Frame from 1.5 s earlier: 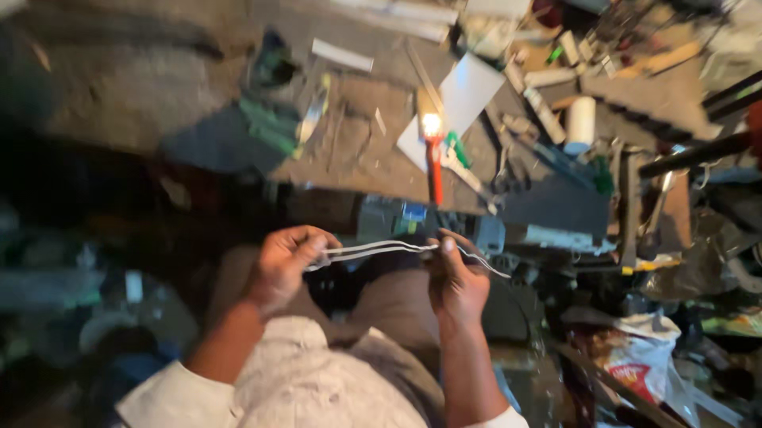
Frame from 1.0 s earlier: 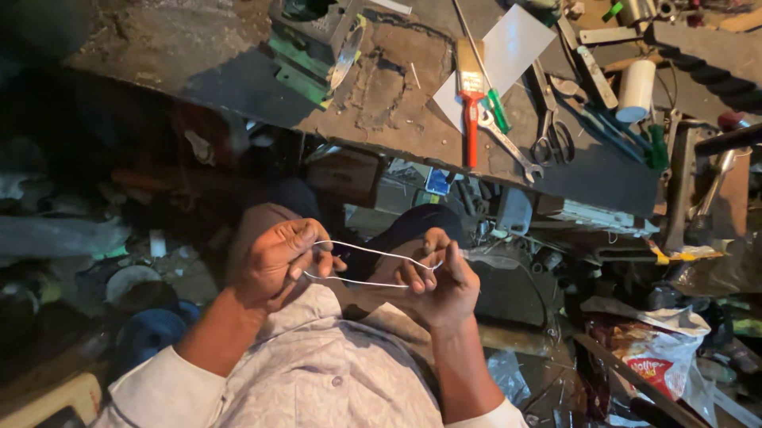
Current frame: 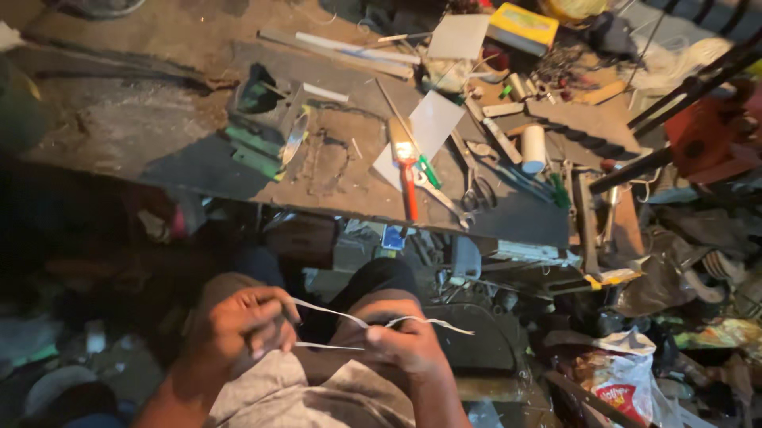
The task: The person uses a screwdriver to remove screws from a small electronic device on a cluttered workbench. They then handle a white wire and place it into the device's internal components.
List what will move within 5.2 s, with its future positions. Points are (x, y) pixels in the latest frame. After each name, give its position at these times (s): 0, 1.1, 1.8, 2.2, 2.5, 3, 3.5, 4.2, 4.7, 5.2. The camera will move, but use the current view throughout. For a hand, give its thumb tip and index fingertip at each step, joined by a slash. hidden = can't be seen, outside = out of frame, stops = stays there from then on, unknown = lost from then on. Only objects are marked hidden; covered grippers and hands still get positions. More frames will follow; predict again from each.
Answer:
white looped wire: (361, 325) (337, 304) (322, 310) (323, 313) (312, 313) (291, 291) (296, 307) (291, 292) (289, 311) (304, 341)
left hand: (278, 306)/(297, 320) (327, 320)/(334, 286) (291, 296)/(309, 283) (322, 328)/(331, 294) (338, 332)/(354, 307) (324, 309)/(323, 312) (323, 335)/(325, 325) (318, 325)/(319, 321) (304, 327)/(306, 323) (299, 343)/(299, 339)
right hand: (377, 329)/(367, 321) (357, 311)/(356, 304) (361, 347)/(361, 338) (350, 331)/(341, 315) (343, 331)/(336, 318) (359, 335)/(348, 324) (375, 337)/(365, 332) (364, 354)/(363, 346) (365, 352)/(364, 347) (354, 341)/(354, 336)

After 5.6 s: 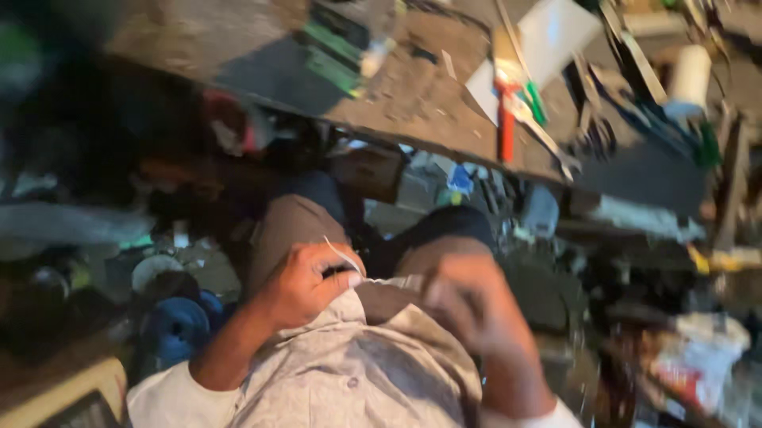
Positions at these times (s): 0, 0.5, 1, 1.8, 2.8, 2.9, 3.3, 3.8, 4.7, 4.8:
white looped wire: (367, 279) (381, 287) (371, 276) (418, 293) (439, 230) (443, 225) (439, 128) (373, 85) (365, 89) (372, 83)
grey and green electric motor housing: (350, 42) (350, 42) (350, 42) (350, 42) (347, 13) (345, 18) (339, 43) (299, 59) (284, 71) (284, 72)
left hand: (355, 274)/(358, 269) (361, 288)/(366, 284) (359, 277)/(359, 273) (364, 261)/(375, 278) (364, 43)/outside (368, 39)/outside (316, 20)/outside (269, 39)/(275, 39) (260, 66)/(254, 52) (263, 69)/(256, 54)
right hand: (426, 293)/(429, 291) (437, 268)/(441, 268) (393, 308)/(394, 263) (455, 292)/(439, 293) (462, 241)/(437, 238) (463, 232)/(440, 228) (448, 132)/(431, 136) (381, 79)/(372, 86) (364, 99)/(368, 84) (369, 94)/(373, 84)

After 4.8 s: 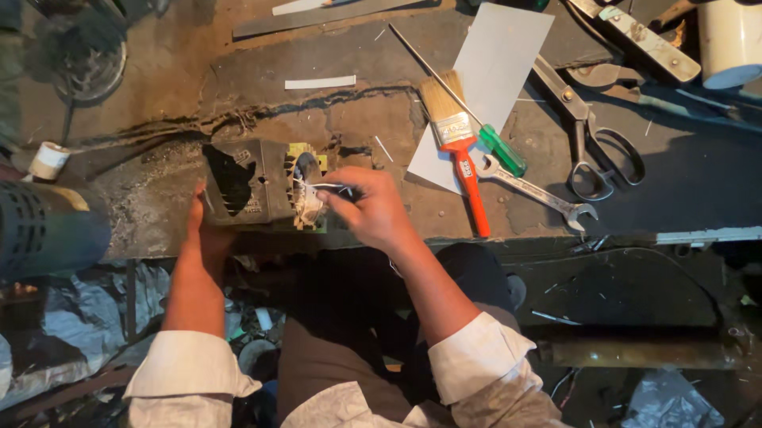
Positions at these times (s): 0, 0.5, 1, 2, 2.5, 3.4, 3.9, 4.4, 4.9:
white looped wire: (319, 187) (311, 190) (305, 182) (304, 178) (380, 269) (314, 177) stops
grey and green electric motor housing: (262, 183) (261, 183) (266, 175) (265, 174) (282, 169) (259, 179) (266, 174) stops
left hand: (240, 193)/(234, 179) (243, 199)/(233, 181) (249, 193)/(235, 172) (263, 194)/(241, 169) (269, 179)/(268, 170) (263, 198)/(230, 165) (268, 199)/(223, 173) (266, 191)/(228, 169) (266, 190)/(242, 170)
right hand: (320, 198)/(320, 187) (314, 202)/(312, 176) (313, 185)/(314, 175) (314, 178)/(321, 166) (322, 175)/(329, 163) (310, 194)/(322, 163) (311, 189)/(325, 162) (311, 184)/(328, 164) (311, 178)/(327, 162)

